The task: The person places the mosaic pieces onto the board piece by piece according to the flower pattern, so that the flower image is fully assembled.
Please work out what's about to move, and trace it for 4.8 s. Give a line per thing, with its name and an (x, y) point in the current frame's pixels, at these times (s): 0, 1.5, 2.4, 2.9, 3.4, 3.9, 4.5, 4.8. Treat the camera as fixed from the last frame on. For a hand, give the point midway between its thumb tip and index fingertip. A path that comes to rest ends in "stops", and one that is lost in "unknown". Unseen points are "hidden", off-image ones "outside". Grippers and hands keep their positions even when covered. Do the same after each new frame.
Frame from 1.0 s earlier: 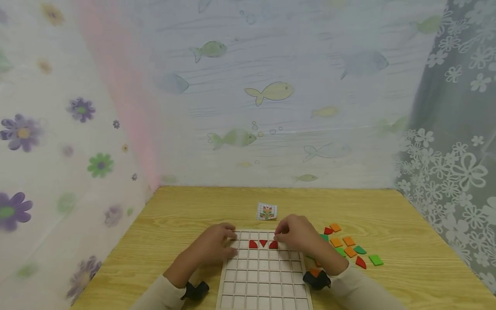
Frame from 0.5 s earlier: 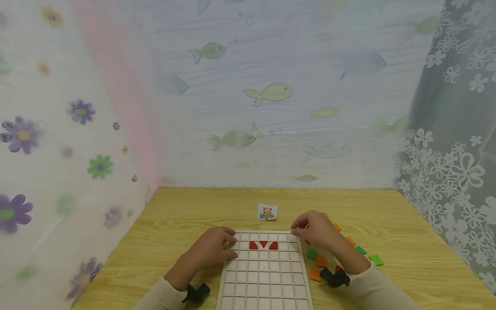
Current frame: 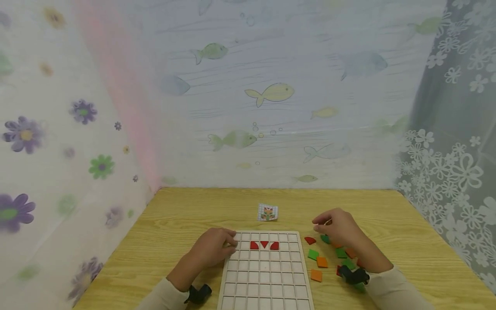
orange square mosaic tile: (336, 228) (336, 228) (334, 228) (325, 230) (315, 231) (306, 236) (292, 241) (288, 245)
right hand: (310, 226) (333, 228) (331, 228) (322, 230) (311, 234) (302, 239) (288, 243) (284, 247)

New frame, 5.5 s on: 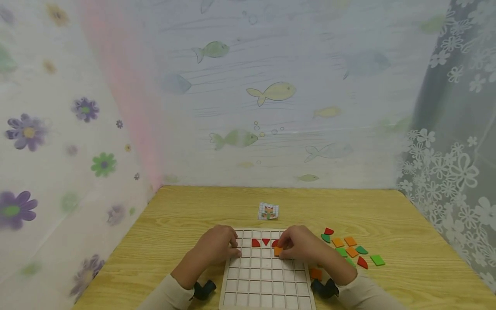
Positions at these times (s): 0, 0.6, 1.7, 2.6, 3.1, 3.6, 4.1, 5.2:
right hand: (275, 252) (274, 254) (272, 255) (287, 247) (301, 245) (319, 243) (333, 242) (336, 242)

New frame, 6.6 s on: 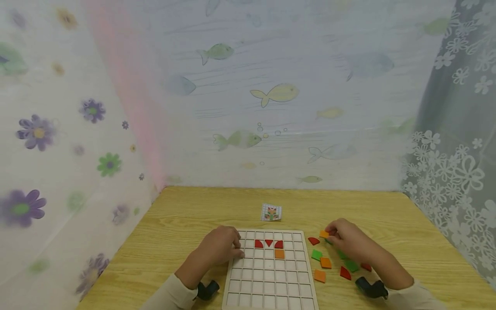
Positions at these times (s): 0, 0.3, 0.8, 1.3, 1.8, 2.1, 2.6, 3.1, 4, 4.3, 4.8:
orange square mosaic tile: (325, 234) (317, 233) (305, 233) (290, 238) (280, 244) (276, 247) (272, 253) stops
right hand: (322, 236) (315, 236) (304, 235) (290, 239) (280, 244) (275, 248) (270, 253) (268, 256) (272, 254) (285, 249) (312, 243)

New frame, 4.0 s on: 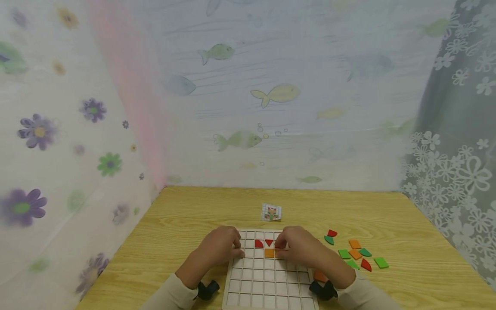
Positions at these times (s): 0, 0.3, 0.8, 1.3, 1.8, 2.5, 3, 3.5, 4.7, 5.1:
orange square mosaic tile: (354, 245) (354, 245) (354, 245) (354, 245) (354, 245) (355, 245) (354, 246) (353, 242) (317, 241) (307, 241)
right hand: (272, 253) (284, 248) (311, 242) (339, 238) (347, 241) (348, 244) (348, 245) (347, 243) (311, 241) (301, 242)

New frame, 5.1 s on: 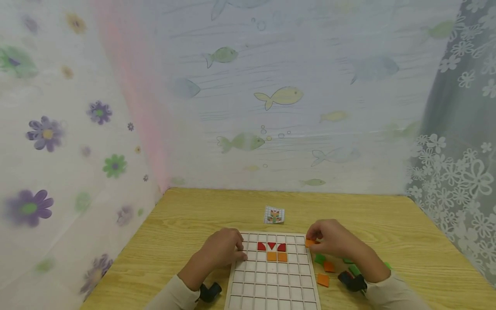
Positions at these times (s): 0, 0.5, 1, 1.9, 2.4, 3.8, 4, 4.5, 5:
orange square mosaic tile: (310, 244) (293, 247) (279, 251) (263, 256) stops
right hand: (304, 245) (288, 246) (274, 250) (258, 256) (257, 256) (270, 255) (280, 253) (300, 254) (318, 263)

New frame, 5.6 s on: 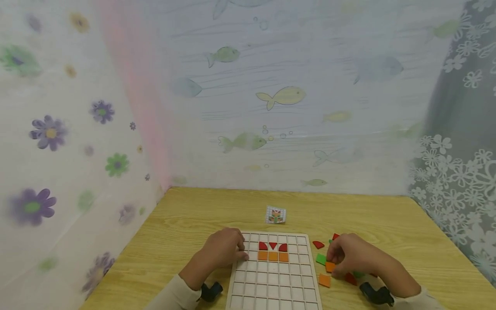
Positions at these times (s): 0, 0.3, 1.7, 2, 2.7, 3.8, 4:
orange square mosaic tile: (330, 267) (330, 267) (297, 253) (289, 252) (266, 247) (264, 252) (264, 252)
left hand: (242, 257) (243, 259) (242, 258) (243, 258) (238, 245) stops
right hand: (326, 268) (325, 268) (293, 255) (286, 254) (264, 250) (260, 254) (260, 254)

